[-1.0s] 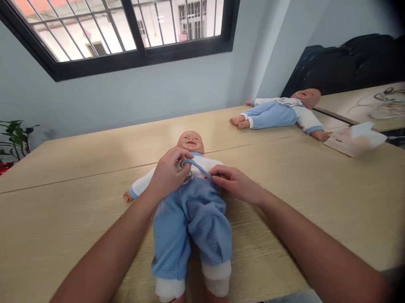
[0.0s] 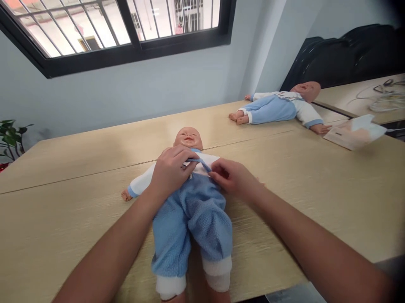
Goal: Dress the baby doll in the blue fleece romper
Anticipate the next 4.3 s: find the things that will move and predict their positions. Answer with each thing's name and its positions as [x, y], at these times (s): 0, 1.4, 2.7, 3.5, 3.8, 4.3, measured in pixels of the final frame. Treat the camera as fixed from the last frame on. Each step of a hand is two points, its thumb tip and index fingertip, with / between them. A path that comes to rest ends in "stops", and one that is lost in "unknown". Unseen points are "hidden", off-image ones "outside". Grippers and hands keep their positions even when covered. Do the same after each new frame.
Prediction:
left hand: [196, 160]/[197, 160] [197, 167]/[199, 157] [189, 159]/[193, 160] [187, 155]/[190, 155] [189, 162]/[193, 164] [198, 172]/[200, 167]
right hand: [210, 174]/[215, 175] [220, 168]/[220, 173] [252, 186]/[249, 176] [203, 173]/[192, 167] [205, 158]/[201, 165] [204, 157]/[208, 168]

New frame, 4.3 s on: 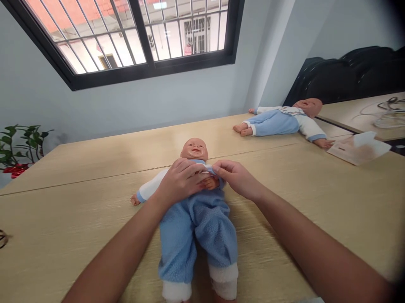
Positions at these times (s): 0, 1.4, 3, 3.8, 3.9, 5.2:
blue fleece romper: [197, 218] [198, 221] [192, 218] [194, 226] [194, 225] hidden
left hand: [205, 181]/[207, 175] [208, 192]/[212, 191] [185, 166]/[182, 154] [201, 194]/[208, 183] [202, 197]/[209, 187] [235, 233]/[256, 217]
right hand: [211, 167]/[214, 177] [226, 171]/[226, 172] [213, 180]/[216, 179] [219, 173]/[214, 173] [216, 178]/[217, 176] unknown

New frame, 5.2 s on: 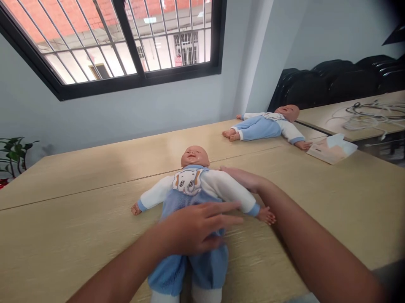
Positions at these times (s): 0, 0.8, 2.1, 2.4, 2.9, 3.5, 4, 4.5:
baby doll in white top: hidden [194, 183] [187, 197] [188, 190] [189, 188] [188, 193] [188, 198] [189, 190]
blue fleece romper: hidden [198, 210] [192, 221] [193, 212] [195, 211] [193, 216] [193, 222] [195, 213]
left hand: [223, 236]/[241, 220] [175, 175]/[180, 172] [166, 298]/[170, 297] [204, 302]/[206, 286] outside outside outside outside

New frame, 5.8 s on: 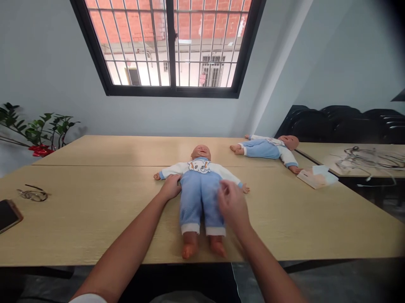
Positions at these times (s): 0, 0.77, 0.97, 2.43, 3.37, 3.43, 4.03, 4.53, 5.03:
left hand: [181, 186]/[182, 183] [185, 183]/[185, 184] [184, 181]/[185, 181] [185, 181]/[185, 180] [183, 183]/[181, 182] [185, 189]/[181, 184] [189, 201]/[185, 187] [186, 195]/[182, 186] [182, 191]/[177, 181]
right hand: [218, 190]/[217, 184] [210, 234]/[202, 213] [201, 248]/[194, 224] [202, 253]/[196, 230] [184, 259]/[174, 233] [181, 263]/[172, 234] [220, 185]/[218, 183] [222, 180]/[220, 187] [220, 180]/[218, 183]

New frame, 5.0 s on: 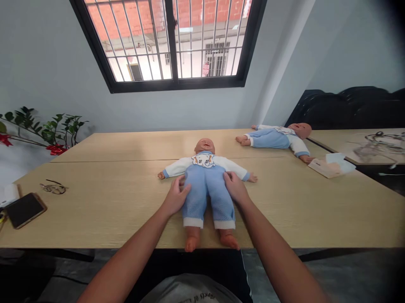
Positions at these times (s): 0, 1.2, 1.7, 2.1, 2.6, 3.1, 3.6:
left hand: [187, 183]/[182, 174] [175, 173]/[176, 163] [184, 182]/[190, 170] [184, 182]/[190, 170] [184, 181]/[190, 171] [186, 177]/[189, 170] [188, 183]/[195, 178]
right hand: [225, 172]/[224, 175] [234, 177]/[237, 167] [229, 174]/[230, 166] [230, 174]/[231, 166] [230, 175]/[230, 166] [226, 172]/[223, 169] [225, 172]/[226, 172]

